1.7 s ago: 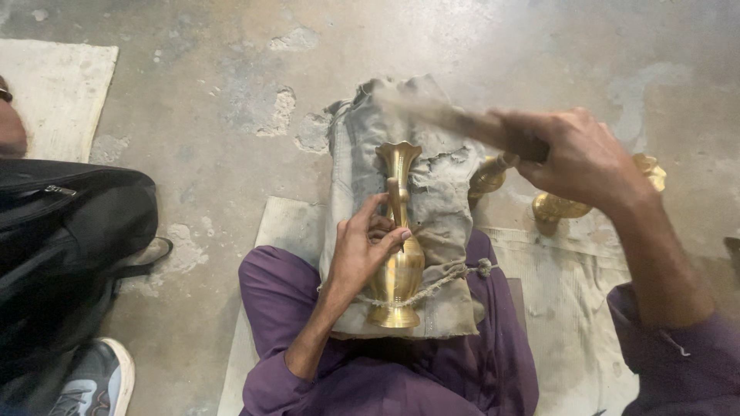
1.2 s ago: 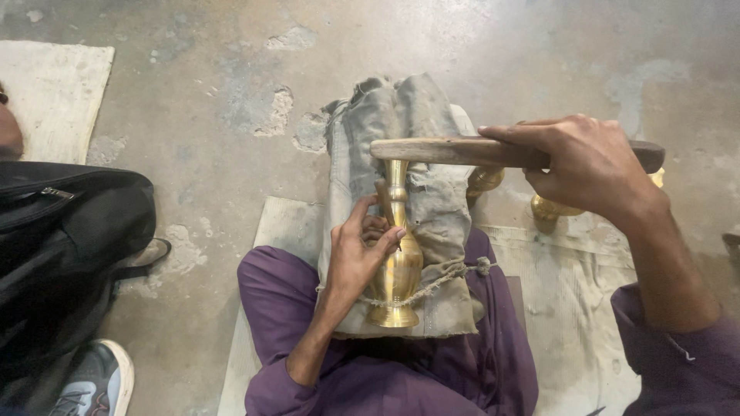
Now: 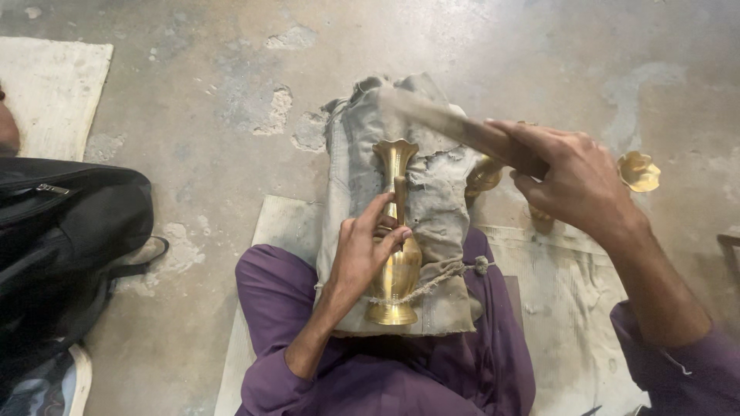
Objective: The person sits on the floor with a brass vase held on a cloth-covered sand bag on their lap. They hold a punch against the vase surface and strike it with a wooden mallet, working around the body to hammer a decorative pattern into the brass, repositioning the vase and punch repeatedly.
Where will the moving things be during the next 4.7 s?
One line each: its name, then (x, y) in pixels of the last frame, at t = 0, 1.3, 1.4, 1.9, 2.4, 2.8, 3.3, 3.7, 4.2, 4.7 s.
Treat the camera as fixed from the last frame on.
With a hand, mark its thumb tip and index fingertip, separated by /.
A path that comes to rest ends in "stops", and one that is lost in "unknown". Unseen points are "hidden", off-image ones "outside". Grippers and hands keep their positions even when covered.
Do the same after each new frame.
wooden mallet stick: (497, 142) (504, 163) (512, 182) (512, 189) (513, 196) (509, 169) (511, 196) (505, 211) (525, 197) (528, 192)
small punch with tan handle: (400, 206) (404, 209) (405, 209) (407, 211) (410, 215) (411, 222) (411, 226) (413, 232) stops
left hand: (409, 230)/(395, 193) (412, 234)/(401, 195) (413, 234)/(402, 195) (414, 235)/(402, 196) (412, 237)/(406, 202) (409, 241)/(411, 203) (410, 244)/(411, 205) (411, 248)/(414, 211) stops
right hand: (530, 179)/(492, 141) (521, 197)/(493, 157) (525, 200)/(491, 162) (528, 206)/(495, 166) (524, 211)/(497, 165) (519, 213)/(511, 164) (521, 219)/(510, 180) (518, 227)/(517, 186) (523, 229)/(520, 189) (522, 231)/(523, 189)

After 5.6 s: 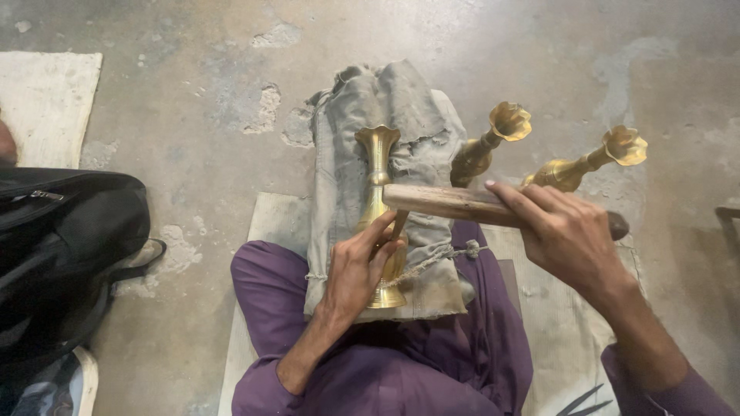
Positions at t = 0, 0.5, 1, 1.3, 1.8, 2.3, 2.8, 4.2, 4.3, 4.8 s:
wooden mallet stick: (504, 209) (504, 206) (513, 223) (523, 223) (438, 275) (434, 270) (430, 273) (509, 231) (530, 231) (541, 243)
small punch with tan handle: (398, 228) (396, 232) (394, 239) (387, 238) (303, 258) (305, 258) (324, 245) (425, 230) (425, 232) (431, 237)
left hand: (398, 243)/(394, 208) (402, 246)/(394, 211) (402, 250)/(393, 219) (390, 247)/(389, 226) (320, 265)/(298, 244) (328, 261)/(302, 244) (340, 254)/(318, 229) (416, 247)/(432, 212) (416, 249)/(433, 213) (418, 252)/(438, 222)
right hand: (517, 214)/(504, 177) (520, 216)/(507, 180) (527, 224)/(512, 190) (538, 229)/(517, 201) (425, 311)/(431, 279) (416, 299)/(429, 279) (420, 300)/(429, 275) (498, 269)/(516, 244) (504, 267)/(522, 240) (514, 272)/(525, 251)

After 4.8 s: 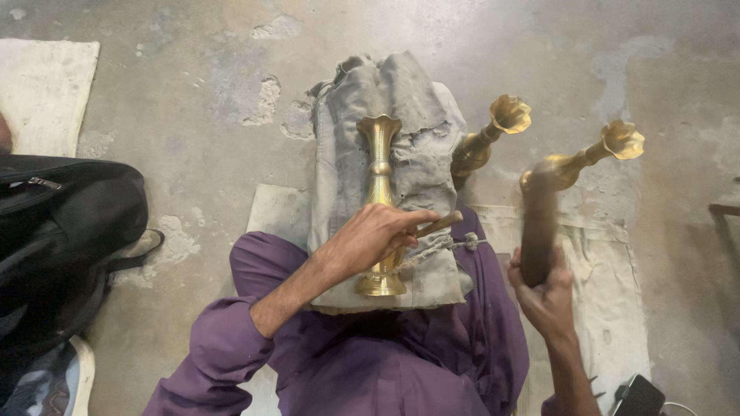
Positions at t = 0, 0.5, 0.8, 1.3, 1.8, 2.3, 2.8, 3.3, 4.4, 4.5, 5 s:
wooden mallet stick: (538, 237) (540, 242) (545, 243) (533, 247) (538, 257) (542, 264) (548, 267) (541, 276) (510, 267) (509, 257) (529, 226)
small punch with tan handle: (430, 229) (429, 228) (428, 231) (430, 233) (431, 236) (429, 242) (430, 243) (429, 248) (419, 242) (412, 234) (408, 234)
left hand: (417, 244)/(437, 214) (416, 244)/(437, 213) (414, 245)/(435, 214) (416, 247)/(438, 218) (415, 248)/(439, 220) (412, 254)/(437, 229) (410, 254)/(438, 231) (410, 259)/(438, 237) (403, 258)/(425, 232) (400, 253)/(416, 222) (397, 253)/(411, 221)
right hand: (511, 265)/(522, 244) (507, 273)/(519, 250) (501, 272)/(518, 253) (508, 276)/(519, 256) (507, 283)/(521, 262) (504, 284)/(516, 264) (508, 286)/(519, 269) (513, 290)/(521, 274) (516, 292)/(525, 260) (510, 288)/(525, 252) (521, 255)/(530, 215)

